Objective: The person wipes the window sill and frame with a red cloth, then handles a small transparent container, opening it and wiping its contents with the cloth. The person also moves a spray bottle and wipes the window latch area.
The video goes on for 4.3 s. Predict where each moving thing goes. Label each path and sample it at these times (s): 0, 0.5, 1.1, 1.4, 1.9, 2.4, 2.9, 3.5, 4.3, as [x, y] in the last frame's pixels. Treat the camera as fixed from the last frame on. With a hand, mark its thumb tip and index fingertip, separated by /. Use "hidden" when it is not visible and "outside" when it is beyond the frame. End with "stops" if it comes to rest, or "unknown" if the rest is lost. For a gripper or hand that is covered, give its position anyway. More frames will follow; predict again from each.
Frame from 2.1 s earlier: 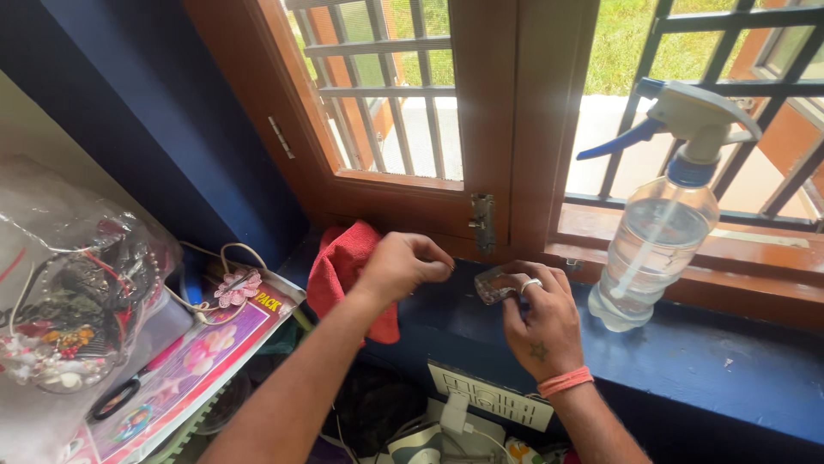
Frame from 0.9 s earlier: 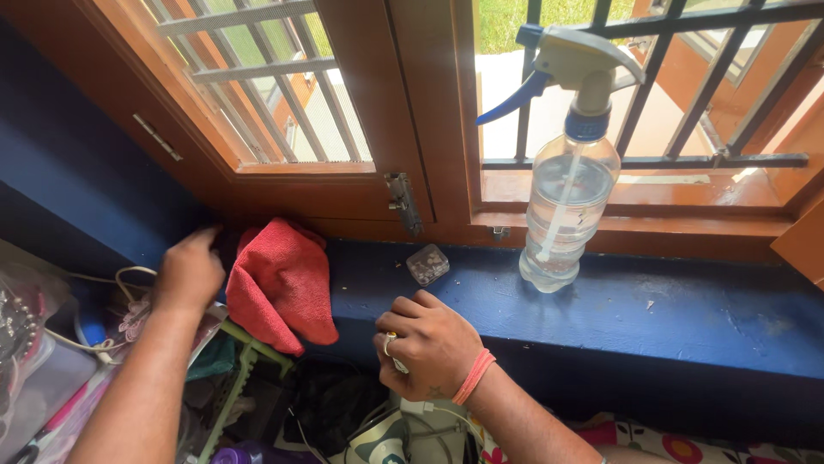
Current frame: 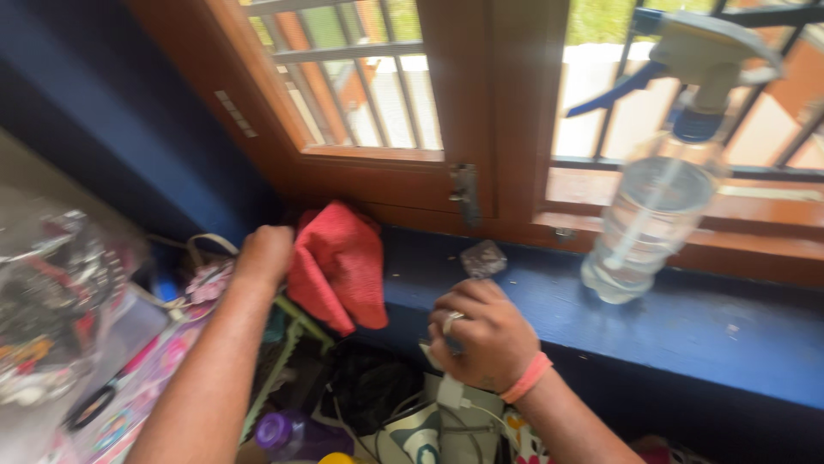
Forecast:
red cloth: [340, 266] [366, 261] [356, 275] stops
left hand: [288, 238]/[288, 241] [358, 246]/[355, 237] [255, 225]/[266, 224] [265, 232]/[271, 237] [263, 233]/[277, 227] [272, 233]/[282, 234] [278, 236]/[281, 235] [373, 197]/[377, 191] [519, 252]/[528, 246]
right hand: [436, 332]/[436, 324] [428, 312]/[423, 291] [430, 317]/[427, 299] [431, 319]/[428, 300] [430, 322]/[429, 304] [430, 321]/[431, 306] [430, 324]/[432, 308] [427, 329]/[430, 311] [436, 342]/[439, 334]

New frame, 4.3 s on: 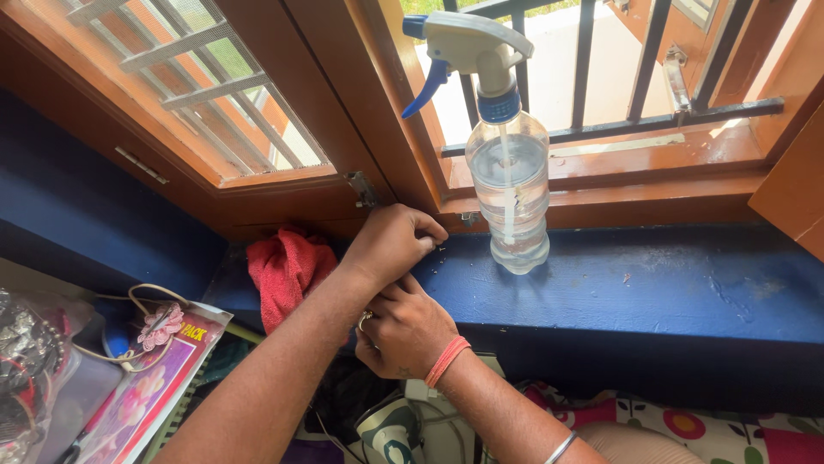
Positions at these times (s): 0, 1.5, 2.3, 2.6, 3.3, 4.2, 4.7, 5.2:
red cloth: [288, 271] [288, 271] [288, 271] [288, 271] [288, 271] [288, 271] [288, 271] [285, 304]
left hand: [435, 240]/[444, 233] [262, 273]/[231, 256] [258, 270]/[240, 241] [260, 267]/[243, 241] [275, 281]/[253, 254] [262, 287]/[226, 270] [301, 274]/[284, 246] [295, 264]/[258, 250]
right hand: [369, 339]/[371, 332] [361, 328]/[363, 316] stops

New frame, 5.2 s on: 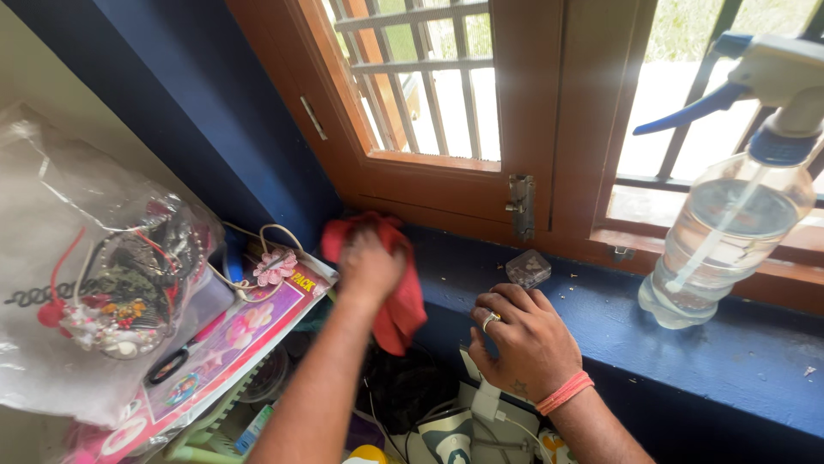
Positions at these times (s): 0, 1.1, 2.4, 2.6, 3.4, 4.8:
red cloth: [386, 281] [375, 304] [412, 320] [410, 306] [384, 297] [394, 309]
left hand: [400, 246]/[370, 223] [405, 263]/[354, 245] [411, 259]/[364, 253] [413, 258]/[378, 244] [396, 234]/[325, 237] [414, 260]/[383, 239]

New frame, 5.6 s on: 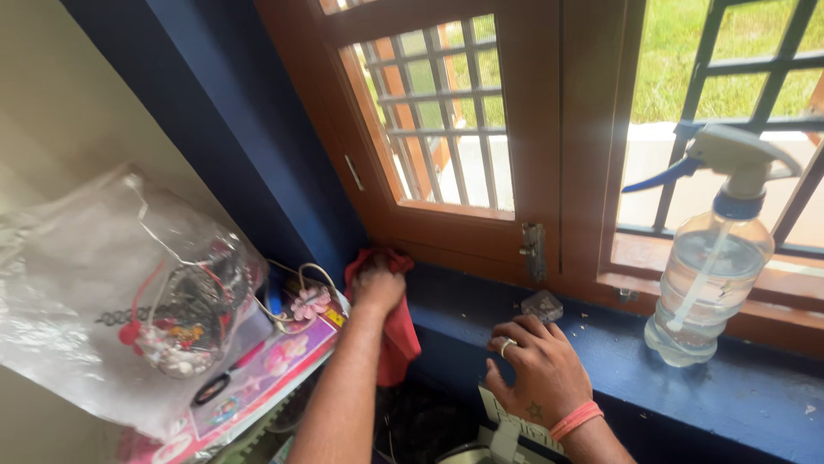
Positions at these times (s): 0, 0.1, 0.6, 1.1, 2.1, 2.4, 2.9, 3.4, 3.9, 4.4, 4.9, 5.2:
red cloth: [389, 316] [397, 315] [422, 337] [404, 321] [422, 329] [421, 327] [425, 329] [413, 332] [426, 325] [408, 330] [405, 324] [420, 343]
left hand: [398, 265]/[384, 254] [407, 275]/[396, 261] [428, 284]/[399, 271] [413, 269]/[388, 256] [420, 266]/[410, 245] [445, 287]/[438, 269] [482, 318]/[473, 303] [419, 252]/[416, 284] [494, 307]/[491, 294] [410, 263]/[409, 302] [461, 281]/[451, 281] [481, 318]/[465, 332]

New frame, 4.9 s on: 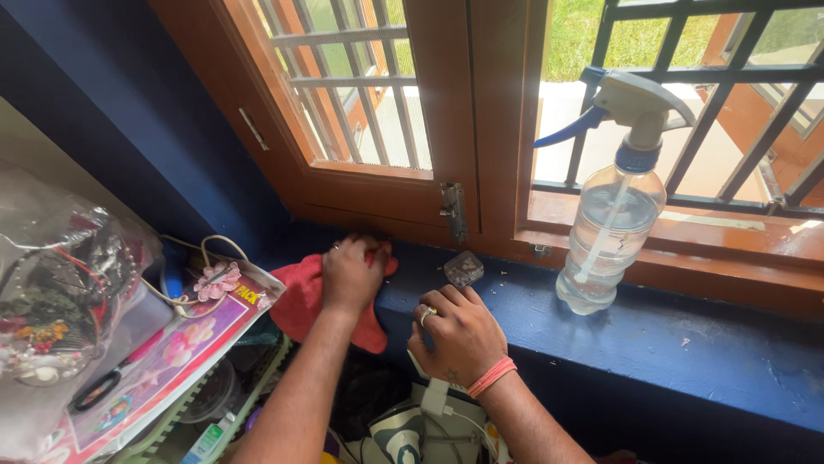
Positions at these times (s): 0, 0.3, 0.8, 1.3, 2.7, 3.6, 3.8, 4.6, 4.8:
red cloth: [328, 296] [343, 316] [352, 306] [348, 309] [352, 316] stops
small clear container of beads: [463, 269] [463, 269] [463, 269] [463, 269] [439, 292] [436, 291] stops
small clear square lid: [463, 267] [463, 267] [463, 267] [463, 267] [439, 289] [436, 287] stops
left hand: [387, 247]/[377, 247] [407, 284]/[392, 299] [389, 229]/[377, 238] [394, 245]/[387, 249] [407, 268]/[419, 253] [433, 313]/[427, 275] stops
right hand: [418, 327]/[422, 322] [418, 331]/[422, 322] [418, 328]/[421, 326] [436, 307]/[426, 295] [455, 307]/[431, 270] [439, 305]/[441, 274] [438, 302]/[438, 267] [456, 303]/[443, 298] [457, 301]/[438, 290]

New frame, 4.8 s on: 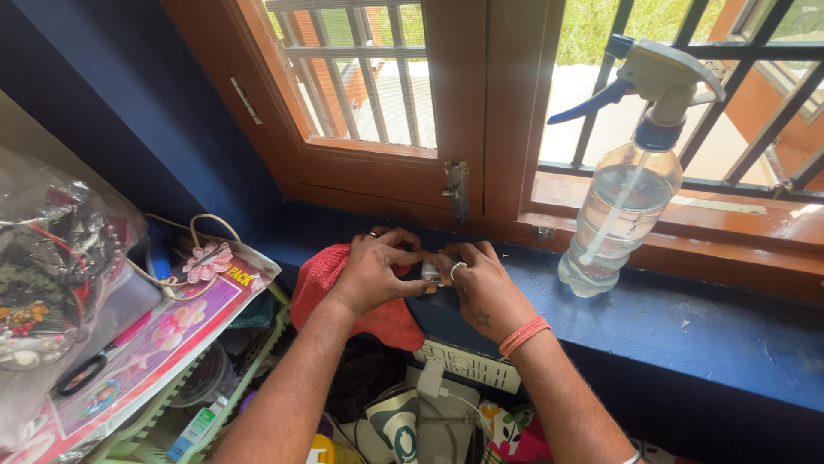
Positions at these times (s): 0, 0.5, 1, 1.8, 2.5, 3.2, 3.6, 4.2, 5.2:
small clear square lid: [434, 268] [446, 248] [484, 229] [494, 215] [484, 227] [461, 247] stops
left hand: [432, 295]/[427, 263] [431, 294]/[430, 262] [433, 295]/[427, 263] [438, 254]/[430, 245] [433, 249]/[427, 248] [429, 267]/[430, 257] [420, 246]/[425, 248] [412, 250]/[426, 254] [412, 250]/[425, 255]
right hand: [461, 284]/[441, 273] [467, 263]/[448, 231] [483, 249]/[500, 217] [494, 234]/[505, 212] [487, 245]/[495, 222] [501, 241]/[493, 230] [528, 257]/[508, 234] [513, 260]/[500, 256] [514, 263]/[501, 256]

